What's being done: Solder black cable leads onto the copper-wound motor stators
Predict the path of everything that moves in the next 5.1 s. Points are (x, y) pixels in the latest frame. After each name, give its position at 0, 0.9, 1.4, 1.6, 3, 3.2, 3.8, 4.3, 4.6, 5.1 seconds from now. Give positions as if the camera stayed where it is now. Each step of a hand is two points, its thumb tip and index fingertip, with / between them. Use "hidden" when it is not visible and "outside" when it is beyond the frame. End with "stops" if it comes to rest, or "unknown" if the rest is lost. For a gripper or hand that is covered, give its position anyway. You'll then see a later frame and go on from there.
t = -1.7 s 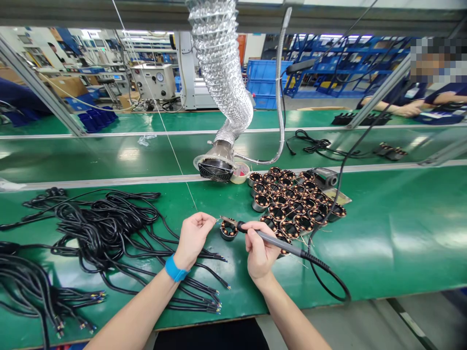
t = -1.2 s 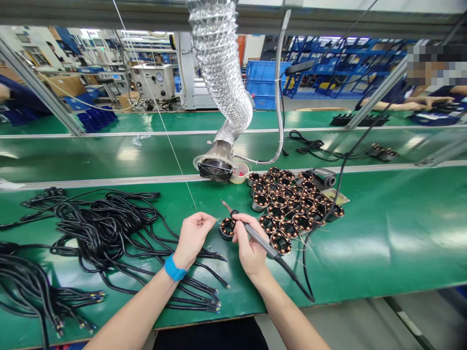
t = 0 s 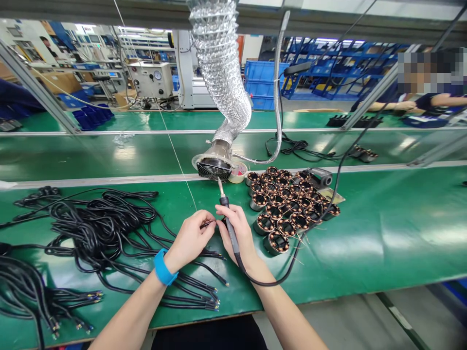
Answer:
gray soldering iron: (231, 229) (232, 235) (270, 245) (268, 245) (270, 244) (260, 242) (232, 234) (234, 237) (233, 237) (241, 234)
right hand: (222, 221)/(215, 207) (224, 226)/(217, 213) (251, 231)/(240, 231) (248, 232)/(238, 232) (253, 230)/(241, 229) unknown

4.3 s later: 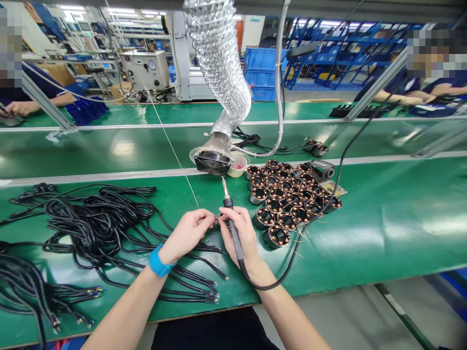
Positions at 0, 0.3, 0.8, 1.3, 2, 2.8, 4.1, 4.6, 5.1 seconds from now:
gray soldering iron: (233, 231) (232, 232) (241, 229) (248, 230) (267, 255) (268, 252) (270, 252) (273, 254) (269, 251)
thin solder wire: (162, 122) (164, 122) (163, 123) (160, 124) (161, 126) (161, 127) (161, 127) (158, 125) (153, 113)
right hand: (225, 222)/(220, 208) (224, 223)/(219, 210) (227, 220)/(228, 207) (234, 218)/(234, 206) (251, 236)/(238, 240) (252, 235)/(238, 238) (258, 234)/(242, 231) (260, 236)/(242, 234) unknown

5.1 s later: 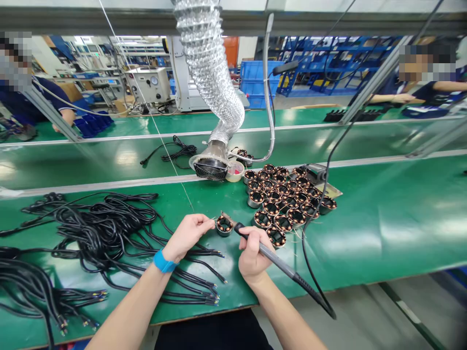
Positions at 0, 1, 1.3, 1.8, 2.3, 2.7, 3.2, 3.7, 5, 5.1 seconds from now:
gray soldering iron: (265, 250) (259, 246) (256, 245) (267, 242) (258, 230) (236, 244) (230, 235) (235, 234) stops
copper-wound motor stator: (224, 226) (224, 226) (224, 226) (220, 225) (198, 189) stops
copper-wound motor stator: hidden hidden (262, 242) (264, 229) (254, 230) (219, 233) (219, 235) (222, 233) stops
black power cable: (161, 240) (158, 239) (154, 242) (156, 240) (181, 220) (180, 211) stops
thin solder wire: (155, 126) (150, 115) (147, 113) (148, 113) (127, 115) (142, 124) (155, 125) (147, 130) (161, 138) (163, 139)
left hand: (220, 220)/(214, 230) (218, 217)/(215, 224) (217, 216)/(214, 228) (213, 212)/(213, 220) (180, 180)/(185, 190) (198, 230)/(206, 233) (208, 220)/(209, 225) (208, 218)/(208, 224) (218, 222)/(218, 231) (213, 219)/(215, 230)

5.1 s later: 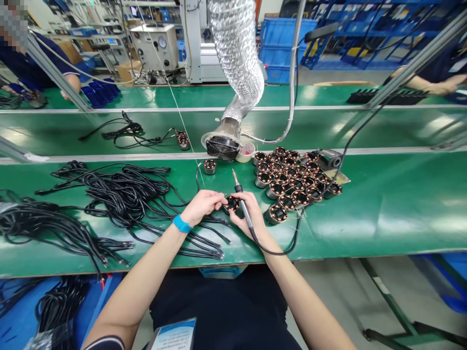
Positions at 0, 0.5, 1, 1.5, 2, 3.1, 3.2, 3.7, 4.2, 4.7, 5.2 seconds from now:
gray soldering iron: (244, 208) (248, 207) (248, 204) (244, 203) (238, 197) (223, 204) (230, 201) (234, 202) (255, 208) stops
copper-wound motor stator: (233, 204) (233, 200) (232, 200) (227, 201) (225, 201) (216, 200) (217, 201) (222, 202) stops
black power cable: hidden (209, 221) (209, 223) (179, 202) (175, 207) (171, 210) (171, 210) (172, 211) stops
thin solder wire: (180, 113) (186, 117) (186, 113) (177, 108) (167, 104) (167, 107) (167, 108) (172, 105) stops
left hand: (224, 193)/(225, 204) (213, 214)/(209, 214) (220, 218)/(215, 215) (215, 199)/(219, 196) (216, 197)/(215, 211) (218, 202)/(217, 205) (217, 202)/(215, 207) (213, 193)/(211, 199) stops
right hand: (233, 210)/(232, 195) (236, 206)/(239, 193) (236, 205)/(239, 191) (231, 206)/(233, 190) (221, 196)/(226, 183) (214, 198)/(211, 187) (218, 197)/(217, 187) (224, 196)/(223, 187) (241, 200)/(234, 200) stops

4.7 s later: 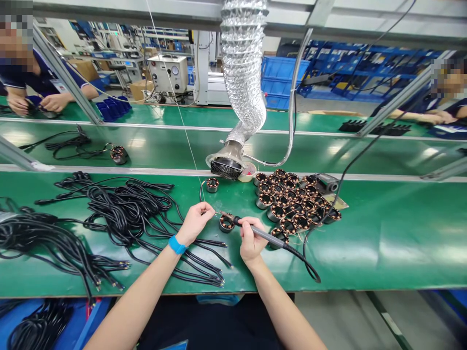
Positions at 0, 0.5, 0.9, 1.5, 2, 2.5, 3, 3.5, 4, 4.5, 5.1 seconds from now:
gray soldering iron: (258, 231) (256, 230) (231, 222) (231, 224) (261, 234) (260, 234) (263, 234) (256, 231) (231, 224) (233, 227) (237, 230)
left hand: (217, 210)/(214, 215) (217, 211)/(213, 216) (218, 214)/(216, 219) (219, 215)/(216, 222) (217, 215)/(215, 222) (218, 214)/(216, 220) (218, 214)/(215, 220) (219, 214)/(216, 221) (221, 215)/(217, 222) (223, 222)/(219, 226) (222, 218)/(215, 225)
right hand: (245, 223)/(237, 223) (243, 221)/(237, 220) (223, 217)/(221, 206) (224, 218)/(221, 211) (251, 225)/(242, 223) (245, 225)/(236, 226) (253, 224)/(243, 226) (247, 223)/(242, 215) (224, 220)/(222, 208) (227, 223)/(224, 214) (227, 228)/(227, 217)

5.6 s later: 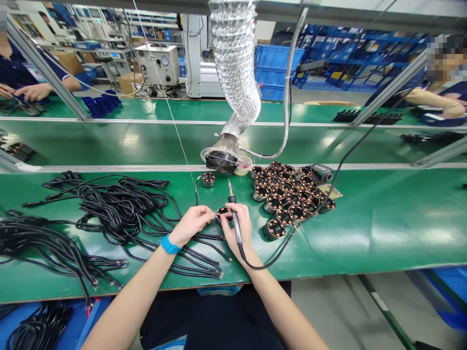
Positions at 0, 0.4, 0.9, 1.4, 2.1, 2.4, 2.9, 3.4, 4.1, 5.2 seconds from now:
gray soldering iron: (236, 221) (255, 237) (256, 245) (260, 242) (258, 241) (258, 239) (256, 239) (255, 238) (232, 224) (252, 225)
black power cable: (171, 224) (171, 224) (171, 223) (171, 224) (171, 224) (191, 230) (184, 225) (175, 223) (176, 224) (193, 227)
thin solder wire: (175, 123) (175, 124) (174, 125) (174, 124) (174, 124) (173, 123) (172, 123) (170, 123) (171, 124) (142, 118)
left hand: (218, 213)/(213, 220) (219, 213)/(213, 220) (218, 213)/(212, 220) (217, 213)/(212, 220) (218, 212)/(212, 219) (213, 215)/(209, 219) (219, 215)/(214, 217) (220, 212)/(217, 217) (216, 210)/(213, 214) (179, 192)/(193, 194)
right hand: (225, 215)/(226, 206) (242, 226)/(237, 223) (241, 232)/(233, 231) (247, 230)/(239, 226) (246, 229)/(239, 225) (247, 228)/(241, 222) (244, 229)/(239, 223) (243, 229)/(238, 223) (225, 221)/(225, 207) (242, 219)/(248, 209)

